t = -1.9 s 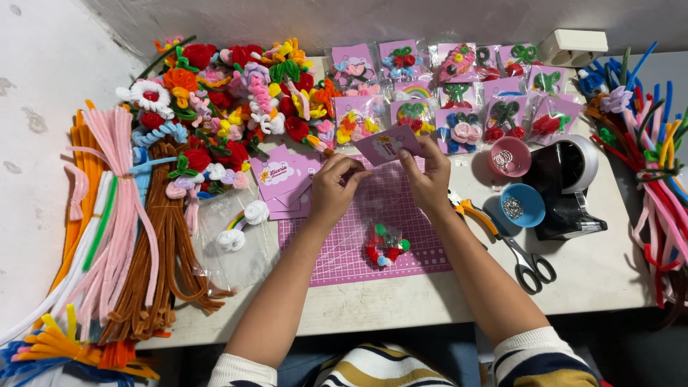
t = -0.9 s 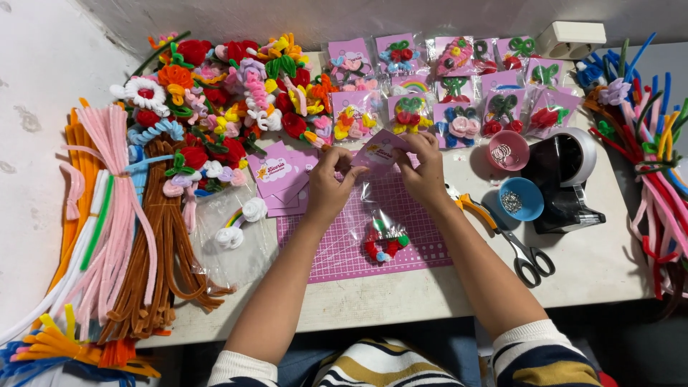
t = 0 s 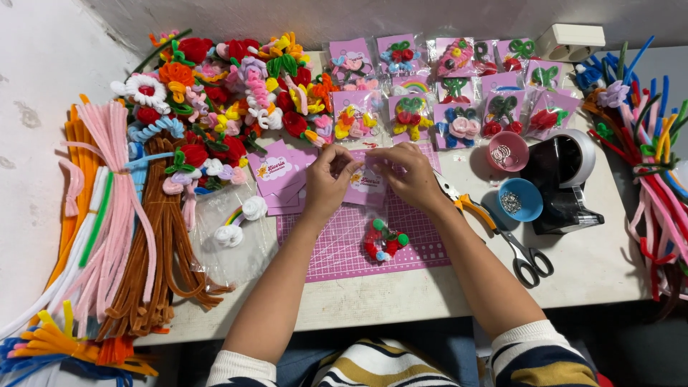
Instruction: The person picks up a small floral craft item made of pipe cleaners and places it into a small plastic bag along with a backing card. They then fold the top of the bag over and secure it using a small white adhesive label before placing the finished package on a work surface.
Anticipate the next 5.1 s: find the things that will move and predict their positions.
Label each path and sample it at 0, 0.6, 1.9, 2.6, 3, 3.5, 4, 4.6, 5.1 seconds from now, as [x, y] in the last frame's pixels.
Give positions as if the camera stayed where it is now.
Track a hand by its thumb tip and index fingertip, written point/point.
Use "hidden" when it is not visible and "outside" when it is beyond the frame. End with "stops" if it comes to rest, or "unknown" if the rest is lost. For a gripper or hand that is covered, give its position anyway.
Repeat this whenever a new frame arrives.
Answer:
pink backing card: [365, 183] [341, 157] [378, 197] [379, 199] [369, 213] [382, 188] [380, 184] [371, 163] [373, 162]
small clear plastic bag: [363, 193] [341, 159] [378, 193] [379, 196] [371, 207] [383, 182] [384, 176] [379, 158] [379, 158]
red and green pipe cleaner floral craft: [383, 243] [381, 239] [388, 150] [387, 156] [382, 174] [398, 146] [390, 154] [385, 150] [380, 154]
left hand: [362, 161]/[352, 162] [321, 144]/[318, 145] [375, 175]/[377, 176] [374, 173]/[374, 173] [373, 171]/[365, 173] [373, 192]/[371, 147] [370, 183]/[371, 148] [354, 183]/[352, 157] [362, 173]/[359, 152]
right hand: [375, 165]/[368, 154] [384, 245]/[389, 229] [395, 152]/[395, 140] [399, 154]/[392, 145] [381, 181]/[380, 161] [400, 152]/[407, 136] [405, 151]/[403, 147] [402, 147]/[405, 148] [400, 146]/[398, 143]

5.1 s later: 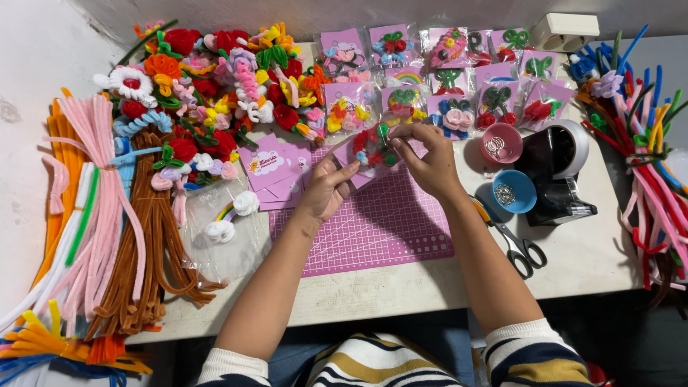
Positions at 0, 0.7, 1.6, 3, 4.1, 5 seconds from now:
pink backing card: [367, 156] [358, 160] [346, 147] [358, 157] stops
small clear plastic bag: [373, 152] [364, 156] [350, 144] [358, 155] stops
red and green pipe cleaner floral craft: [374, 147] [361, 157] [346, 147] [359, 162] stops
left hand: [356, 167]/[353, 146] [342, 146]/[357, 139] [343, 153]/[342, 136] [340, 144]/[342, 156] [347, 148]/[331, 141] [343, 149]/[329, 138]
right hand: [393, 139]/[391, 136] [390, 144]/[383, 148] [380, 145]/[376, 127] [379, 143]/[377, 145] [382, 142]/[388, 132] [382, 144]/[391, 124]

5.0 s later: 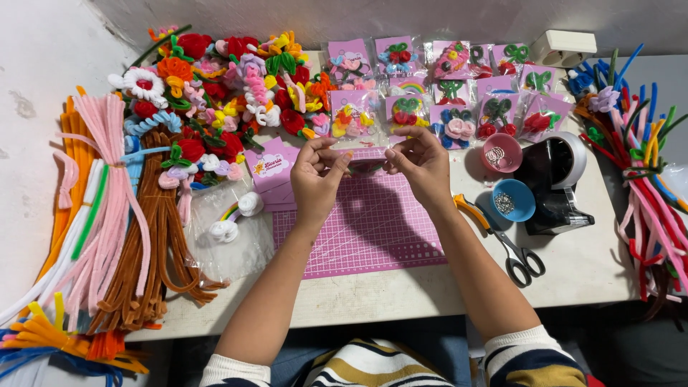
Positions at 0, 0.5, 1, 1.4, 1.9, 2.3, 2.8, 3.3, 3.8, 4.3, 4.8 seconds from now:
pink backing card: [367, 160] [367, 158] [365, 156] [366, 164] [370, 179] [370, 178] [380, 170] [362, 168] [353, 160] [354, 164] [362, 165]
small clear plastic bag: [367, 159] [367, 158] [365, 156] [366, 165] [370, 181] [370, 180] [380, 171] [362, 169] [353, 160] [354, 164] [362, 165]
red and green pipe cleaner floral craft: [365, 168] [366, 169] [366, 170] [366, 170] [371, 184] [369, 183] [378, 172] hidden hidden hidden hidden
left hand: [349, 154]/[335, 143] [345, 158]/[338, 145] [340, 162]/[337, 141] [343, 154]/[350, 151] [352, 153]/[364, 148] [349, 152]/[357, 149] [353, 161]/[349, 141] [365, 178]/[358, 151] [341, 159]/[346, 140] [351, 162]/[354, 154] [356, 160]/[361, 153]
right hand: [387, 151]/[396, 131] [387, 160]/[393, 136] [391, 158]/[380, 146] [381, 157]/[378, 154] [382, 152]/[383, 147] [382, 148]/[381, 150] [402, 139]/[399, 146] [368, 170]/[366, 162] [355, 176]/[350, 165] [370, 168]/[366, 166] [640, 204]/[624, 200]

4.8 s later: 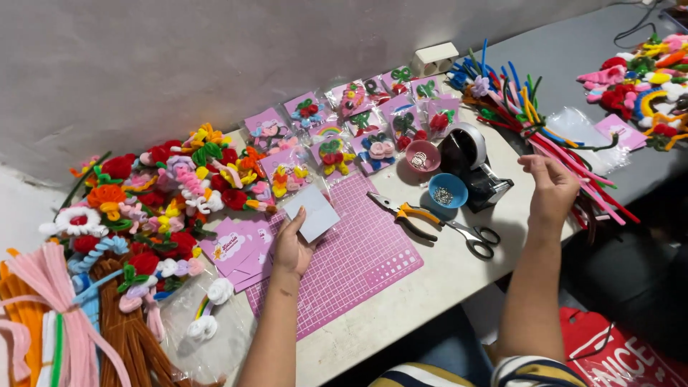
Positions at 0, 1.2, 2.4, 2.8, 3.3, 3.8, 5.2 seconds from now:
small piece of clear tape: hidden [494, 178] [503, 187] [500, 194] [496, 200] [323, 197] [323, 201]
left hand: [303, 210]/[306, 202] [302, 208]/[311, 202] [304, 211]/[308, 205] [301, 214]/[306, 205] [301, 218]/[301, 209] [309, 215]/[304, 207] [317, 216]/[314, 194]
right hand: [534, 157]/[523, 158] [497, 175]/[507, 155] [507, 187]/[509, 177] [499, 199]/[504, 182] [502, 196]/[522, 178] [328, 196]/[319, 169] [324, 203]/[332, 166]

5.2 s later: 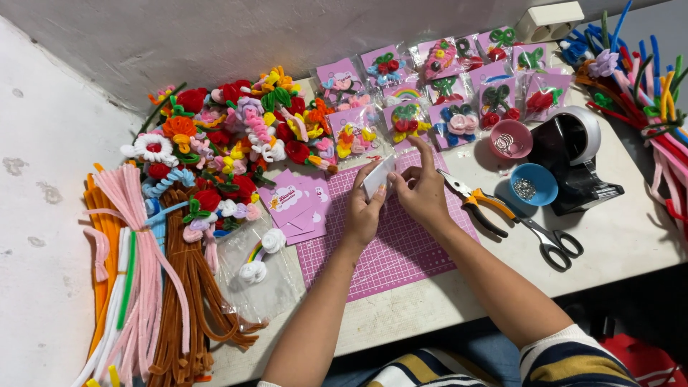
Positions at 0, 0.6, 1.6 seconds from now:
pink backing card: [377, 178] [367, 176] [519, 57]
small clear plastic bag: [377, 178] [367, 176] [519, 58]
left hand: [383, 188]/[383, 163] [365, 187]/[361, 172] [421, 215]/[416, 183]
right hand: [391, 174]/[408, 135] [398, 174]/[392, 156] [534, 68]/[535, 73]

